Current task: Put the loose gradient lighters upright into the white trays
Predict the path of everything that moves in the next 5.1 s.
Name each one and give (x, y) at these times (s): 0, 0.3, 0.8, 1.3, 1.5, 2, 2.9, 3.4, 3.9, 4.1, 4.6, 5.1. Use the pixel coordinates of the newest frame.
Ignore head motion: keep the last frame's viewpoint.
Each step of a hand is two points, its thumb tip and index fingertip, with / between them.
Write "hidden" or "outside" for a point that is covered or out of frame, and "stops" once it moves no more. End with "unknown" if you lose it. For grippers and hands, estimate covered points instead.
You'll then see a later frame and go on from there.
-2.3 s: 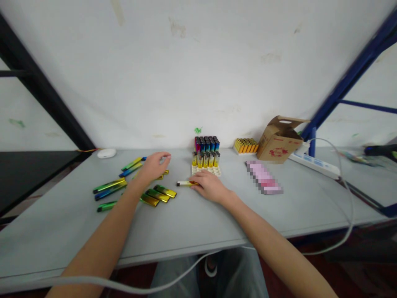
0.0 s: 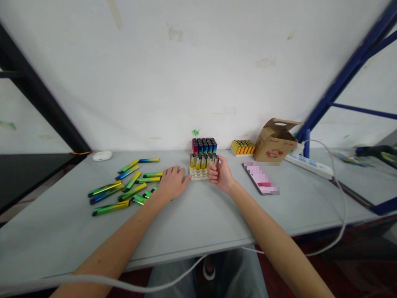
silver-gold gradient lighter: (216, 168) (216, 169) (214, 168) (211, 169) (210, 169) (214, 168) (206, 169) (202, 169) (196, 164) (195, 164) stops
right hand: (216, 153)/(217, 168) (216, 156)/(217, 168) (213, 159)/(213, 169) (210, 158)/(210, 171) (210, 159)/(210, 172) (217, 155)/(207, 166) (204, 161)/(199, 163) (203, 162)/(204, 157) (193, 165)/(191, 161) (193, 165)/(191, 161) (193, 164)/(191, 160) (198, 163)/(192, 157)

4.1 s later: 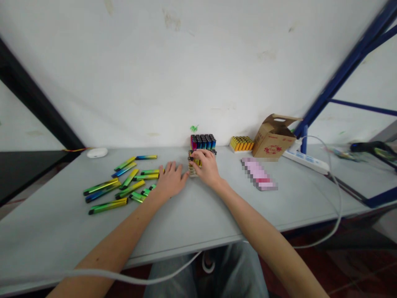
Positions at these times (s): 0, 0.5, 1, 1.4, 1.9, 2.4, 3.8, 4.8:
green-gold gradient lighter: (151, 172) (151, 172) (151, 172) (151, 172) (151, 172) (151, 172) (159, 170) (176, 162)
left hand: (187, 173)/(182, 168) (188, 173)/(182, 168) (188, 173)/(181, 168) (188, 173)/(181, 168) (188, 172)/(183, 166) (191, 174)/(188, 168) (162, 171)/(163, 171) (176, 165)/(176, 163)
right hand: (192, 162)/(190, 157) (191, 161)/(190, 157) (196, 159)/(191, 154) (198, 162)/(196, 151) (213, 160)/(217, 146) (207, 174)/(209, 157) (207, 173)/(209, 156) (214, 161)/(216, 158)

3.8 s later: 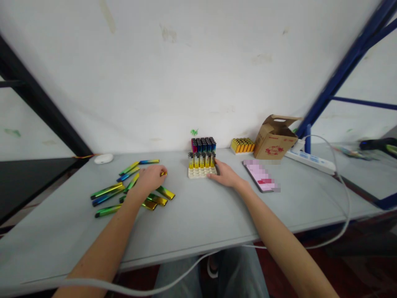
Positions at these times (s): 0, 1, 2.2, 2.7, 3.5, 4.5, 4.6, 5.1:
green-gold gradient lighter: (161, 174) (176, 166) (197, 171) (209, 164) (214, 166) (210, 167) (213, 167) (215, 166)
left hand: (164, 175)/(166, 175) (177, 169)/(177, 166) (197, 173)/(195, 169) (191, 167)/(191, 167) (191, 176)/(192, 175) stops
right hand: (208, 175)/(210, 159) (215, 164)/(217, 161) (195, 178)/(195, 177) (203, 163)/(205, 167) (215, 153)/(216, 170) (211, 155)/(211, 173) (212, 154)/(214, 172) (216, 154)/(216, 170)

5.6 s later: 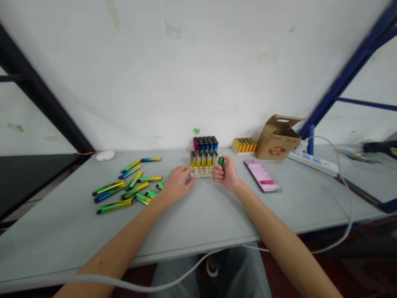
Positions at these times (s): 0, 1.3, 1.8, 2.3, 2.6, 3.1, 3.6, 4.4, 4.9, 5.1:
green-gold gradient lighter: (161, 186) (161, 186) (161, 186) (161, 186) (161, 186) (161, 186) (161, 186) (179, 180) (195, 175) (193, 178)
left hand: (194, 177)/(195, 172) (194, 177)/(196, 173) (194, 175)/(196, 174) (195, 176)/(197, 176) (195, 177)/(197, 176) (195, 178)/(197, 175) (174, 186)/(175, 181) (182, 182)/(180, 181) (196, 172)/(189, 170) (197, 172)/(188, 171)
right hand: (220, 156)/(222, 167) (222, 153)/(219, 156) (216, 162)/(214, 157) (216, 164)/(214, 161) (217, 163)/(218, 156) (217, 167)/(219, 166) (214, 169)/(217, 167) (224, 156)/(232, 146) (194, 180)/(194, 170) (196, 179)/(193, 172)

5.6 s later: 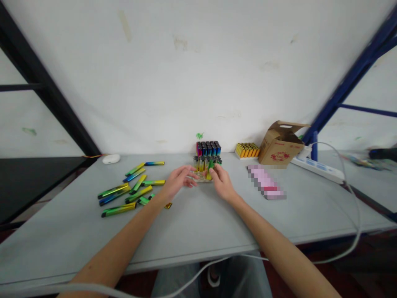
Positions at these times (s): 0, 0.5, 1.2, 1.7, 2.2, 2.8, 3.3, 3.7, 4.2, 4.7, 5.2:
green-gold gradient lighter: (210, 170) (213, 170) (216, 174) (218, 172) (219, 172) (219, 171) (214, 174) (213, 174) (216, 174) (216, 172) (215, 167)
left hand: (194, 166)/(196, 171) (192, 166)/(193, 174) (196, 169)/(195, 177) (196, 173)/(196, 179) (195, 176)/(194, 182) (196, 176)/(195, 181) (196, 177)/(196, 181) (196, 177)/(196, 182) stops
right hand: (209, 169)/(209, 172) (215, 161)/(209, 170) (221, 159)/(219, 172) (218, 161)/(221, 176) (218, 164)/(221, 175) (218, 164)/(219, 174) (213, 169)/(214, 177) (212, 168)/(213, 179) (216, 166)/(213, 168) (214, 163)/(209, 166) (215, 167)/(216, 165)

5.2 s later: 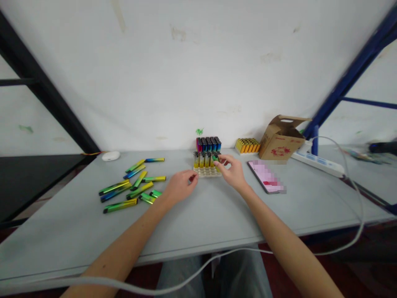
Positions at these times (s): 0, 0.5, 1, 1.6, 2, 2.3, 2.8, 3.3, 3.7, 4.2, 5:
green-gold gradient lighter: (154, 179) (154, 179) (154, 179) (154, 179) (153, 179) (167, 176) (178, 176) (194, 168) (202, 172) (214, 165) (223, 165)
left hand: (197, 176)/(197, 180) (193, 174)/(194, 177) (193, 174)/(194, 177) (191, 174)/(192, 176) (181, 178)/(178, 174) (185, 177)/(187, 171) (176, 178)/(179, 177) (192, 171)/(193, 159) (203, 177)/(202, 166) (193, 170)/(195, 162) (196, 173)/(199, 172)
right hand: (215, 163)/(216, 161) (214, 167)/(213, 164) (216, 165)/(214, 160) (218, 163)/(215, 156) (216, 163)/(215, 156) (217, 162)/(215, 156) (217, 163)/(215, 156) (206, 177)/(202, 166) (199, 183)/(198, 176) (209, 169)/(206, 165) (224, 152)/(225, 168)

